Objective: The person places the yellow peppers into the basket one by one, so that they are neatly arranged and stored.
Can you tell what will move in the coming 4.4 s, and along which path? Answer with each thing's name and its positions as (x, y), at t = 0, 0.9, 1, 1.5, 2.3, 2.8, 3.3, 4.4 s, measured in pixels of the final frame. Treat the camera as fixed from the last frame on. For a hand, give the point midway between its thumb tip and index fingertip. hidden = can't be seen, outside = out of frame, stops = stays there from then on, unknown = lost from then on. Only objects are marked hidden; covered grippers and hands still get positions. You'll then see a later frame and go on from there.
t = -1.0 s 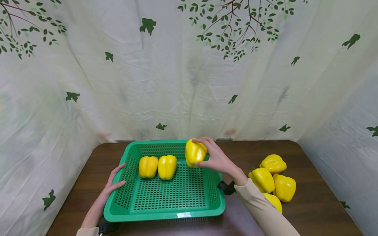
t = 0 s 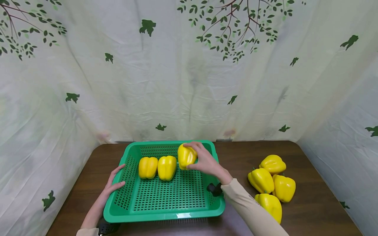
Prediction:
yellow bell pepper: (187, 157) (185, 163) (184, 164) (185, 167) stops
right hand: (180, 156) (177, 163) (177, 164) (179, 167) (181, 164) (188, 157) (201, 154) (235, 158)

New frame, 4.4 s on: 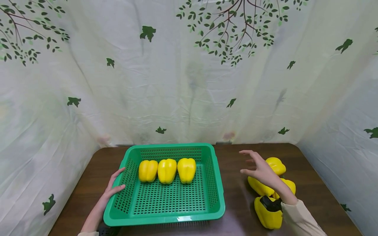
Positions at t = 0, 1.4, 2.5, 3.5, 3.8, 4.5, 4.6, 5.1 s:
yellow bell pepper: (259, 186) (258, 183) (240, 175) (238, 174) (238, 173) (237, 175) (237, 174) (237, 170)
right hand: (235, 161) (247, 180) (231, 168) (232, 172) (232, 172) (231, 173) (230, 173) (231, 168)

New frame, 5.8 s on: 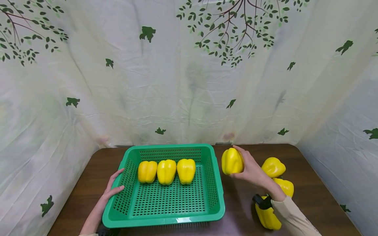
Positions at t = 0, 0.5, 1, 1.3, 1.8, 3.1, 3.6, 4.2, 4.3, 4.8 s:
yellow bell pepper: (232, 162) (225, 160) (211, 163) (203, 166) (190, 171) (164, 179) (157, 183) (146, 190) (145, 191) (142, 195)
right hand: (226, 160) (218, 158) (205, 161) (197, 164) (185, 169) (156, 177) (150, 179) (139, 188) (138, 189) (134, 193)

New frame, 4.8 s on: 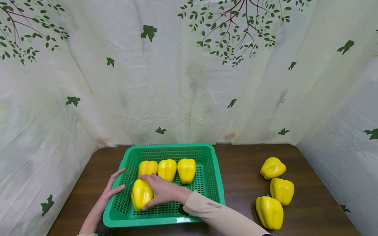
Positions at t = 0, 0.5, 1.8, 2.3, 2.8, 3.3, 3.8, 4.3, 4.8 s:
yellow bell pepper: (142, 195) (141, 197) (142, 202) stops
right hand: (134, 192) (133, 194) (145, 179) (161, 169) (180, 161) (198, 157) (211, 157) (223, 155) (235, 156)

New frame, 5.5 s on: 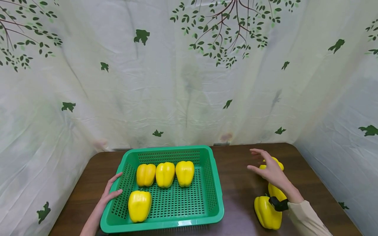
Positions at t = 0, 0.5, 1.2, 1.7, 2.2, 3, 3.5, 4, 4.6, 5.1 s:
yellow bell pepper: (275, 165) (275, 165) (269, 168) (268, 168) (263, 168) (262, 167) (258, 165) (251, 162) (238, 162) (228, 163)
right hand: (244, 158) (251, 161) (258, 165) (259, 167) (255, 168) (253, 168) (250, 165) (243, 163) (233, 163) (224, 165)

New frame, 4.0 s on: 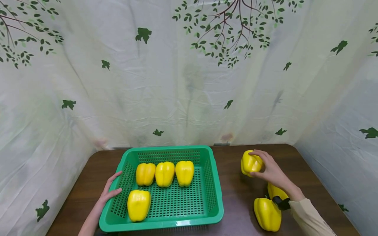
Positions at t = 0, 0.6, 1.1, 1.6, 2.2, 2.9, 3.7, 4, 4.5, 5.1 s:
yellow bell pepper: (252, 163) (239, 162) (230, 164) (217, 167) (202, 175) (184, 184) (164, 197) (162, 201) stops
right hand: (244, 164) (233, 164) (224, 165) (211, 170) (195, 178) (178, 186) (158, 200) (155, 204) (153, 204) (151, 205)

